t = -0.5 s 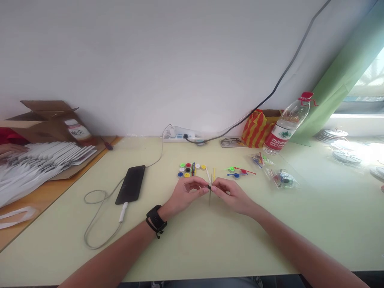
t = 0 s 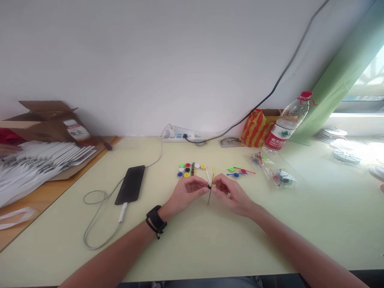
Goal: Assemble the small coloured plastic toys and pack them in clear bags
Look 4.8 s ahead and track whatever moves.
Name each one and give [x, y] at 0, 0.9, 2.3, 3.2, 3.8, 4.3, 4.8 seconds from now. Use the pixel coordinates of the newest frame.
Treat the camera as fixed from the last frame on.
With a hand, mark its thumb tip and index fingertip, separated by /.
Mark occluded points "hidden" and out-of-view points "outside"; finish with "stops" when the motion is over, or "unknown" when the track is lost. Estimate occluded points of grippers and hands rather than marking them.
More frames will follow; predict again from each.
black plastic spinner toy: [209, 187] [227, 182] [234, 173] stops
white plastic disc: [197, 166] [197, 166] [197, 166] [207, 190] [206, 185] [207, 187] [207, 189]
white plastic pointer stick: [208, 174] [208, 174] [209, 175] [218, 167] [205, 186] [209, 187] [209, 189]
left hand: [209, 191]/[207, 186] [208, 185]/[208, 186] [208, 190]/[205, 167] [208, 194]/[210, 189] [211, 192]/[211, 184] [211, 193]/[212, 188] [210, 192]/[210, 185]
right hand: [214, 189]/[215, 190] [228, 184]/[231, 189] [213, 189]/[211, 186] [226, 170]/[223, 171] [216, 183]/[213, 185] [215, 185]/[213, 185] [216, 187]/[214, 187]

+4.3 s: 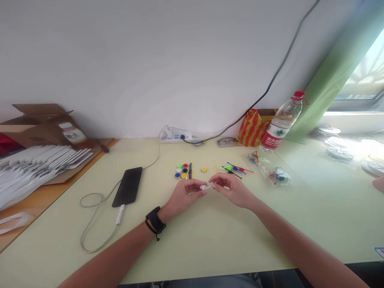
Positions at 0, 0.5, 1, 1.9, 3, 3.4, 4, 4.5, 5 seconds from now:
white plastic disc: [203, 187] [203, 189] [203, 189] [208, 189] [208, 189] [226, 165] hidden hidden [235, 174]
white plastic pointer stick: [205, 187] [205, 189] [205, 189] [209, 190] [209, 192] [225, 164] hidden hidden [237, 174]
yellow plastic pointer stick: [218, 170] [218, 170] [218, 170] [218, 170] [218, 170] [218, 170] [218, 170] [214, 177] [213, 179]
left hand: [208, 193]/[208, 188] [207, 192]/[207, 185] [206, 193]/[207, 187] [207, 192]/[208, 186] [206, 192]/[206, 187] [205, 189]/[206, 185] [207, 191]/[206, 191] [197, 184]/[202, 184] [196, 183]/[200, 184]
right hand: [212, 185]/[209, 185] [213, 187]/[210, 187] [213, 188]/[210, 187] [217, 178]/[214, 177] [208, 190]/[214, 196] [226, 171]/[230, 178] [234, 178]/[236, 180] [219, 182]/[215, 179] [217, 185]/[214, 181]

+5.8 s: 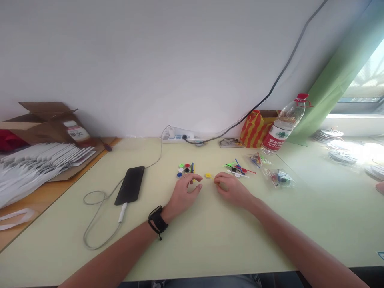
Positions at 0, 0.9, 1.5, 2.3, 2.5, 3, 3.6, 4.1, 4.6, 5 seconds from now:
yellow plastic disc: [208, 175] [207, 187] [207, 190] [207, 187] [207, 186] [209, 188] [210, 188] [222, 185] [223, 180] [223, 181]
yellow plastic pointer stick: [217, 182] [203, 190] [206, 191] [208, 192] [208, 186] [210, 194] [213, 194] [218, 183] [220, 179] [222, 179]
left hand: [200, 185]/[202, 181] [213, 196]/[213, 189] [210, 195]/[209, 192] [206, 187]/[206, 183] [206, 186]/[205, 182] [209, 191]/[207, 186] [212, 194]/[208, 188] [204, 183]/[204, 179] [196, 177]/[206, 180] [203, 185]/[208, 187]
right hand: [219, 187]/[214, 187] [210, 191]/[215, 191] [212, 185]/[215, 186] [220, 179]/[215, 181] [222, 176]/[230, 196] [211, 188]/[214, 194] [210, 186]/[216, 196] [223, 185]/[227, 190] [225, 177]/[231, 183] [231, 188]/[238, 184]

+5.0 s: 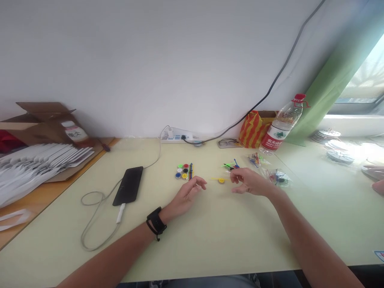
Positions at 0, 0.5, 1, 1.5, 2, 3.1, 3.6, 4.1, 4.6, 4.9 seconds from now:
black plastic spinner toy: [232, 170] [232, 170] [228, 178] [222, 189] stops
yellow plastic disc: [221, 181] [221, 181] [217, 193] stops
yellow plastic pointer stick: [220, 179] [220, 179] [215, 192] [219, 193] stops
blue plastic spinner toy: [236, 166] [229, 175] [221, 184] stops
green plastic spinner toy: [229, 166] [228, 166] [212, 184] [209, 187] stops
small clear plastic bag: hidden hidden hidden hidden [197, 142] [180, 143] [198, 154] [210, 143] [209, 146] [209, 147]
left hand: [201, 185]/[206, 187] [204, 189]/[206, 186] [205, 192]/[205, 181] [202, 165]/[204, 154] [194, 142]/[196, 138] [182, 150]/[182, 140] [198, 161]/[204, 143] [204, 159]/[205, 138] [195, 152]/[195, 147] [195, 155]/[194, 152]
right hand: [229, 189]/[236, 184] [228, 176]/[229, 162] [219, 188]/[210, 179] [239, 146]/[233, 138] [284, 120]/[274, 115] [224, 155]/[228, 150] [208, 159]/[200, 140] [214, 156]/[218, 147] [223, 147]/[232, 143] [225, 147]/[232, 141]

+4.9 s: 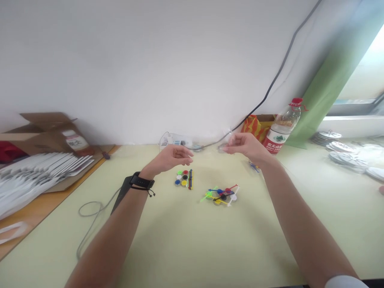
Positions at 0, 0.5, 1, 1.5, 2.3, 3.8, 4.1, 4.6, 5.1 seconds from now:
blue plastic spinner toy: [220, 191] [220, 191] [220, 191] [220, 191] [220, 191] [213, 165] [202, 169] [192, 171] [190, 170]
green plastic spinner toy: [209, 194] [209, 194] [209, 194] [209, 194] [209, 194] [209, 194] [209, 194] [209, 194] [225, 156]
small clear plastic bag: [209, 154] [208, 154] [203, 160] [195, 174] [188, 167] [198, 169] [200, 168] [196, 170] [197, 168]
left hand: [194, 162]/[194, 158] [194, 163]/[194, 157] [194, 160]/[200, 151] [197, 178]/[209, 164] [187, 171]/[193, 159] [193, 171]/[204, 166] [194, 169]/[205, 165] [192, 165]/[202, 162] [191, 166]/[201, 161]
right hand: [225, 153]/[232, 147] [229, 150]/[222, 147] [234, 171]/[211, 158] [210, 201]/[192, 180] [216, 189]/[213, 185] [222, 157]/[222, 159] [214, 156]/[213, 156] [217, 196]/[215, 193] [228, 153]/[228, 156]

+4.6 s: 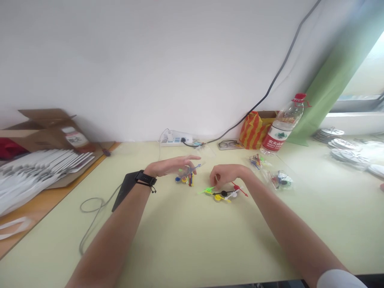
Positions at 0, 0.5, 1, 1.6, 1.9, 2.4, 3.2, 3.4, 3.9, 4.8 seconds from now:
blue plastic spinner toy: [191, 168] [190, 167] [193, 168] [197, 166] [194, 168] [193, 168] [193, 167] [194, 167] [191, 171] [188, 155]
green plastic spinner toy: [209, 190] [225, 153] [211, 160] [203, 161] [200, 164] [195, 165] [194, 165] [195, 166] [195, 168] [191, 150]
small clear plastic bag: [196, 166] [196, 165] [200, 164] [201, 162] [201, 163] [201, 162] [201, 163] [201, 163] [200, 165] [192, 149]
left hand: [191, 161]/[202, 159] [190, 163]/[201, 158] [196, 168]/[206, 159] [197, 168]/[208, 158] [196, 173]/[209, 159] [193, 170]/[206, 157] [193, 167]/[205, 155] [193, 167]/[204, 155] [194, 166]/[204, 157] [189, 145]/[193, 149]
right hand: [217, 193]/[214, 190] [228, 150]/[228, 152] [215, 155]/[216, 156] [208, 152]/[212, 153] [207, 157]/[212, 158] [209, 144]/[204, 156] [211, 146]/[204, 158] [208, 153]/[206, 164] [212, 155]/[210, 164] [213, 194]/[209, 191]

